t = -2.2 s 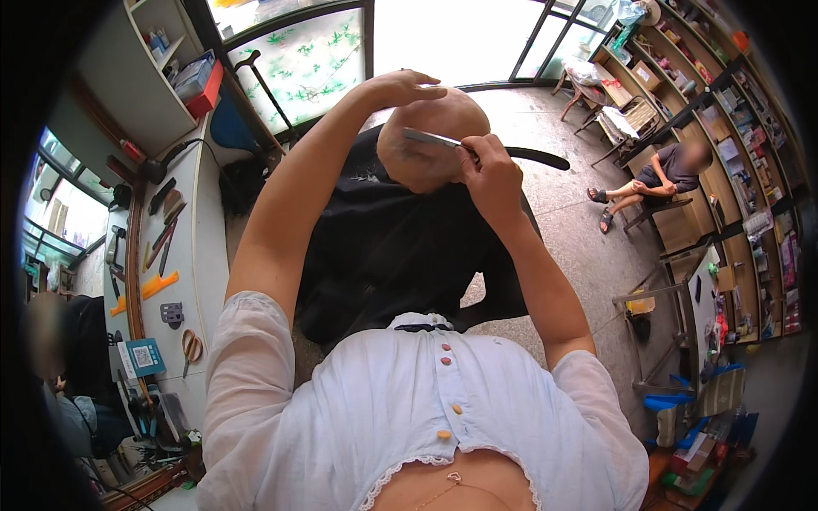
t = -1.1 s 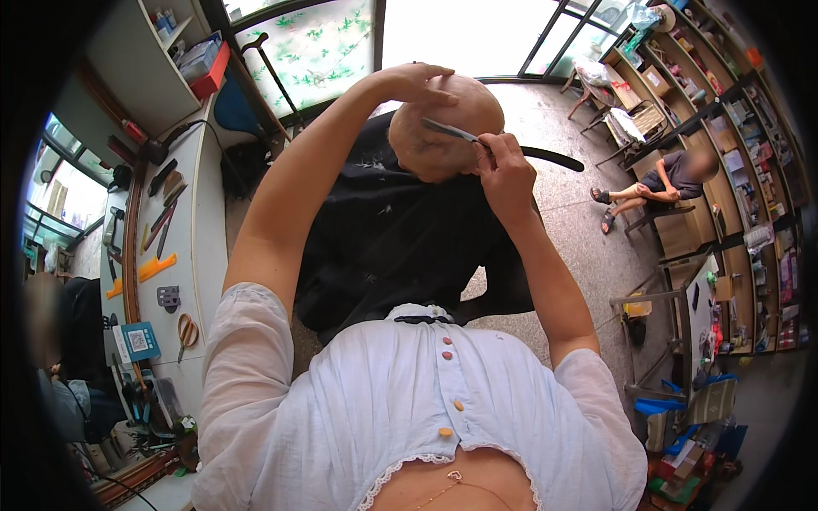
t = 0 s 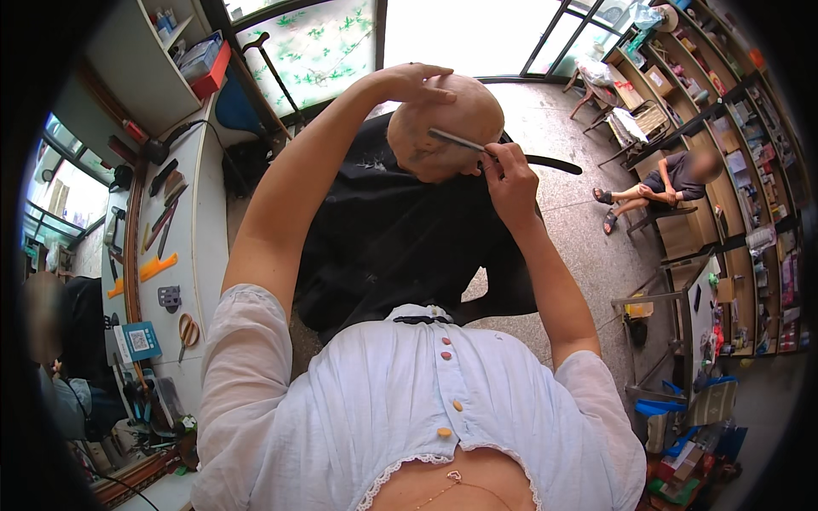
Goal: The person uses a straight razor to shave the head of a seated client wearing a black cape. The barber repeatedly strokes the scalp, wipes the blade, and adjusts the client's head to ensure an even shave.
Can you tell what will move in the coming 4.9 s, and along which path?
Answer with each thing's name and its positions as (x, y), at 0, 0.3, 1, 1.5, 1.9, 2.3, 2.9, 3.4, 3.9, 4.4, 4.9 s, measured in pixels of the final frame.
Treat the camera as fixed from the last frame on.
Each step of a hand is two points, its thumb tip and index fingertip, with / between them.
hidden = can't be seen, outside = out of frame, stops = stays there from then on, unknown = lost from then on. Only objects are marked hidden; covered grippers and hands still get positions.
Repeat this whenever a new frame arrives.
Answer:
straight razor with black handle: (477, 146) (473, 147) (472, 133) (458, 150) (461, 154) (472, 139) (458, 147) (456, 150) (497, 121) (479, 107) (473, 123)
left hand: (453, 102)/(450, 72) (453, 102)/(450, 71) (449, 116)/(453, 71) (454, 115)/(456, 73) (458, 114)/(459, 73) (459, 112)/(457, 73) (461, 112)/(462, 76) (459, 111)/(463, 76) (426, 112)/(417, 78) (440, 143)/(410, 105) (442, 150)/(409, 111)
right hand: (482, 156)/(488, 150) (480, 154)/(485, 150) (477, 141)/(483, 136) (468, 154)/(474, 150) (467, 161)/(474, 157) (478, 148)/(483, 144) (466, 155)/(473, 151) (463, 158)/(470, 153) (503, 131)/(509, 134) (488, 111)/(495, 111) (478, 130)/(487, 131)

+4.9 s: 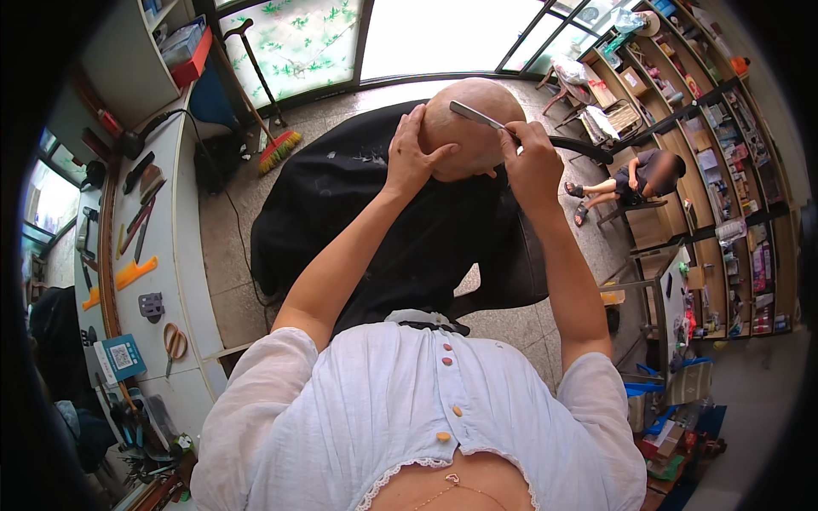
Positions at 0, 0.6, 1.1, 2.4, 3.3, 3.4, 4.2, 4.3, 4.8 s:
straight razor with black handle: (496, 125) (492, 129) (490, 102) (481, 86) (475, 93) (478, 94) (470, 107) (474, 98) (469, 116)
left hand: (459, 148)/(423, 107) (460, 154)/(419, 112) (461, 156)/(423, 115) (451, 94)/(444, 104) (444, 94)/(436, 107) (443, 96)/(435, 108) (436, 94)/(430, 105) (435, 94)/(429, 105) (431, 93)/(423, 105)
right hand: (502, 132)/(508, 133) (496, 137)/(504, 138) (498, 101)/(505, 99) (486, 85)/(494, 84) (481, 92)/(487, 87) (485, 93)/(490, 88) (481, 103)/(482, 102) (481, 98)/(484, 95) (479, 110)/(481, 106)

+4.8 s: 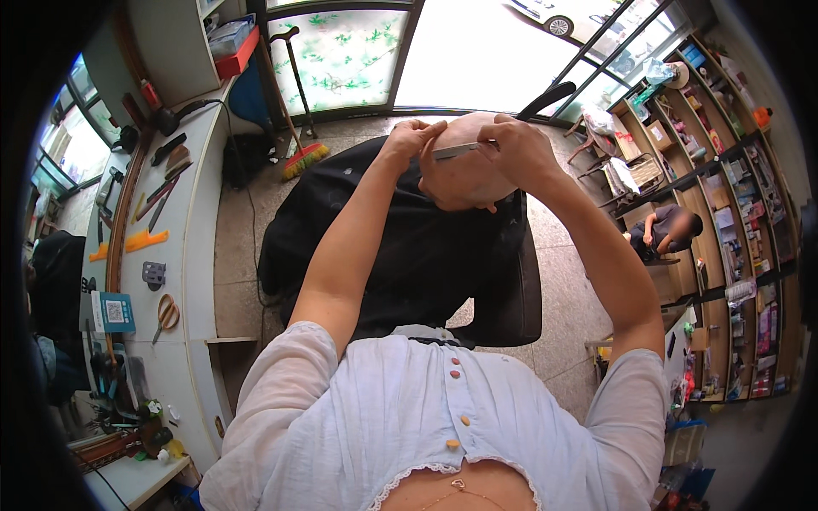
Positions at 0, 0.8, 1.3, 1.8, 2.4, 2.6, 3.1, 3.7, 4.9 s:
straight razor with black handle: (474, 147) (466, 135) (464, 124) (461, 137) (464, 138) (462, 155) (458, 153) (470, 145) (482, 169)
left hand: (446, 123)/(438, 134) (440, 125)/(439, 135) (434, 125)/(434, 135) (440, 125)/(438, 135) (438, 126)/(438, 133) (436, 125)/(438, 132) (438, 132)/(439, 135) (428, 158)/(424, 142) (462, 134)/(448, 119)
right hand: (484, 142)/(487, 139) (476, 132)/(480, 134) (472, 122)/(475, 122) (470, 132)/(476, 135) (475, 136)/(477, 138) (475, 146)/(476, 145) (475, 149)/(471, 143) (482, 150)/(482, 144) (490, 173)/(496, 170)

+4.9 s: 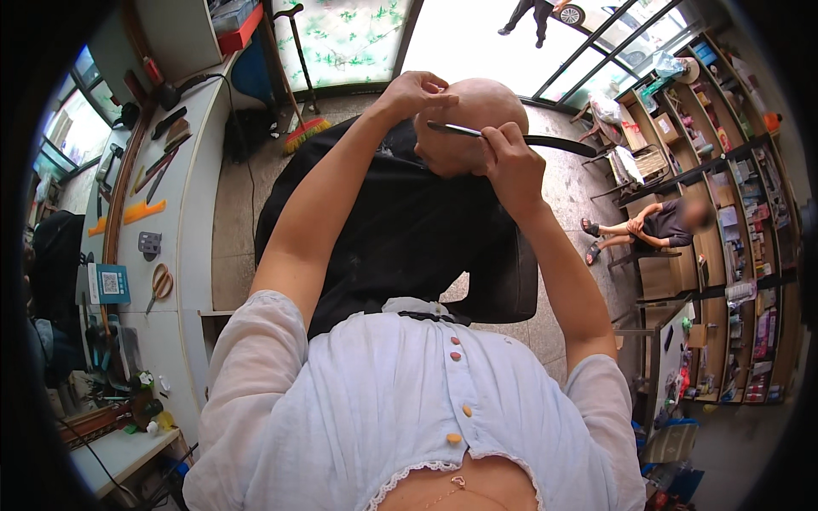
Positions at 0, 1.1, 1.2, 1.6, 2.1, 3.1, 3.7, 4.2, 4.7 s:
straight razor with black handle: (476, 133) (483, 138) (486, 137) (476, 152) (535, 163) (621, 255) (575, 184) (521, 153) (521, 148)
left hand: (457, 101)/(445, 88) (457, 99)/(444, 87) (456, 99)/(443, 87) (454, 98)/(441, 87) (450, 246)/(459, 232) (559, 255)/(568, 227) (507, 136)/(514, 109) (506, 138)/(518, 100) (505, 123)/(508, 86)
right hand: (484, 138)/(490, 134) (489, 146)/(496, 145) (489, 146)/(496, 145) (487, 157)/(489, 153) (534, 177)/(527, 170) (611, 254)/(606, 251) (568, 193)/(562, 186) (524, 165)/(523, 161) (525, 157)/(525, 154)

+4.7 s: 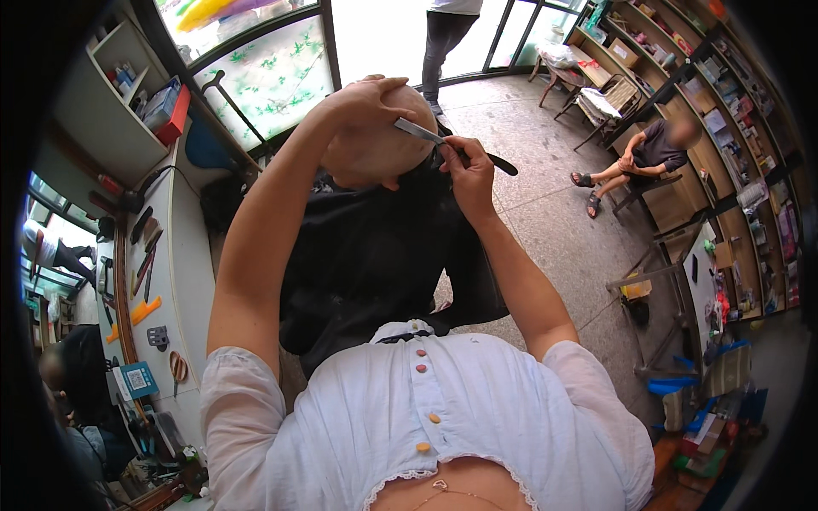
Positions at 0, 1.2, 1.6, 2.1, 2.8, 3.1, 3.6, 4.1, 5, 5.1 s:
straight razor with black handle: (436, 139) (430, 131) (403, 144) (422, 126) (403, 137) (398, 142) (405, 137) (400, 130) (395, 138) (406, 124)
left hand: (409, 120)/(404, 80) (407, 99)/(389, 73) (393, 96)/(375, 72) (395, 103)/(384, 74) (389, 97)/(378, 73) (390, 96)/(378, 72) unknown
right hand: (442, 147)/(443, 144) (436, 140)/(438, 137) (415, 150)/(419, 144) (430, 132)/(434, 128) (411, 142)/(415, 135) (408, 143)/(412, 137) (413, 144)/(417, 138) (409, 138)/(413, 131) (404, 141)/(406, 134) (413, 130)/(415, 124)

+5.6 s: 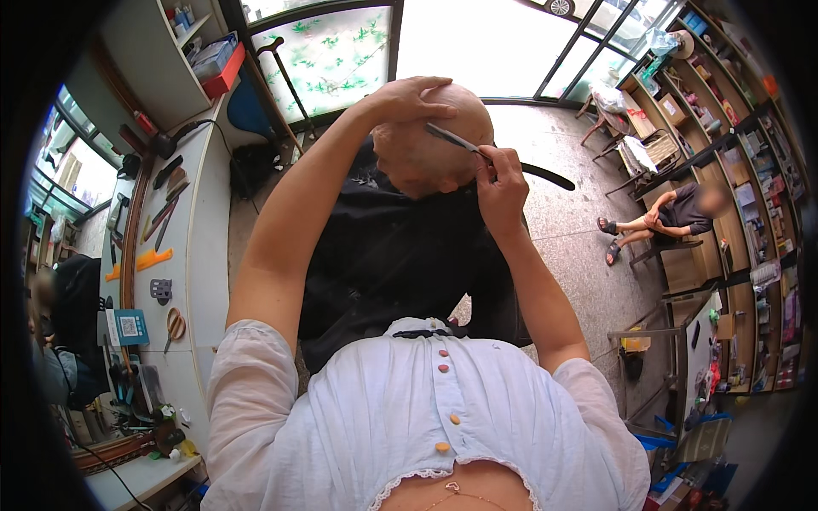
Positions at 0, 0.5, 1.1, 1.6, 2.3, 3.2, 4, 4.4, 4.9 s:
straight razor with black handle: (473, 148) (461, 156) (510, 149) (570, 186) (637, 259) (503, 165) (465, 139) (464, 134) (454, 147)
left hand: (454, 117)/(449, 80) (449, 112)/(441, 81) (438, 110)/(436, 80) (585, 198)/(578, 180) (553, 248)/(557, 226) (432, 87)/(412, 63) (444, 107)/(411, 92) (439, 105)/(411, 88) (437, 103)/(407, 92)
right hand: (476, 157)/(481, 151) (467, 162)/(473, 155) (513, 163)/(509, 157) (556, 202)/(549, 195) (628, 258)/(622, 252) (509, 177)/(503, 175) (475, 145)/(477, 139) (472, 143)/(474, 136) (462, 152)/(465, 146)

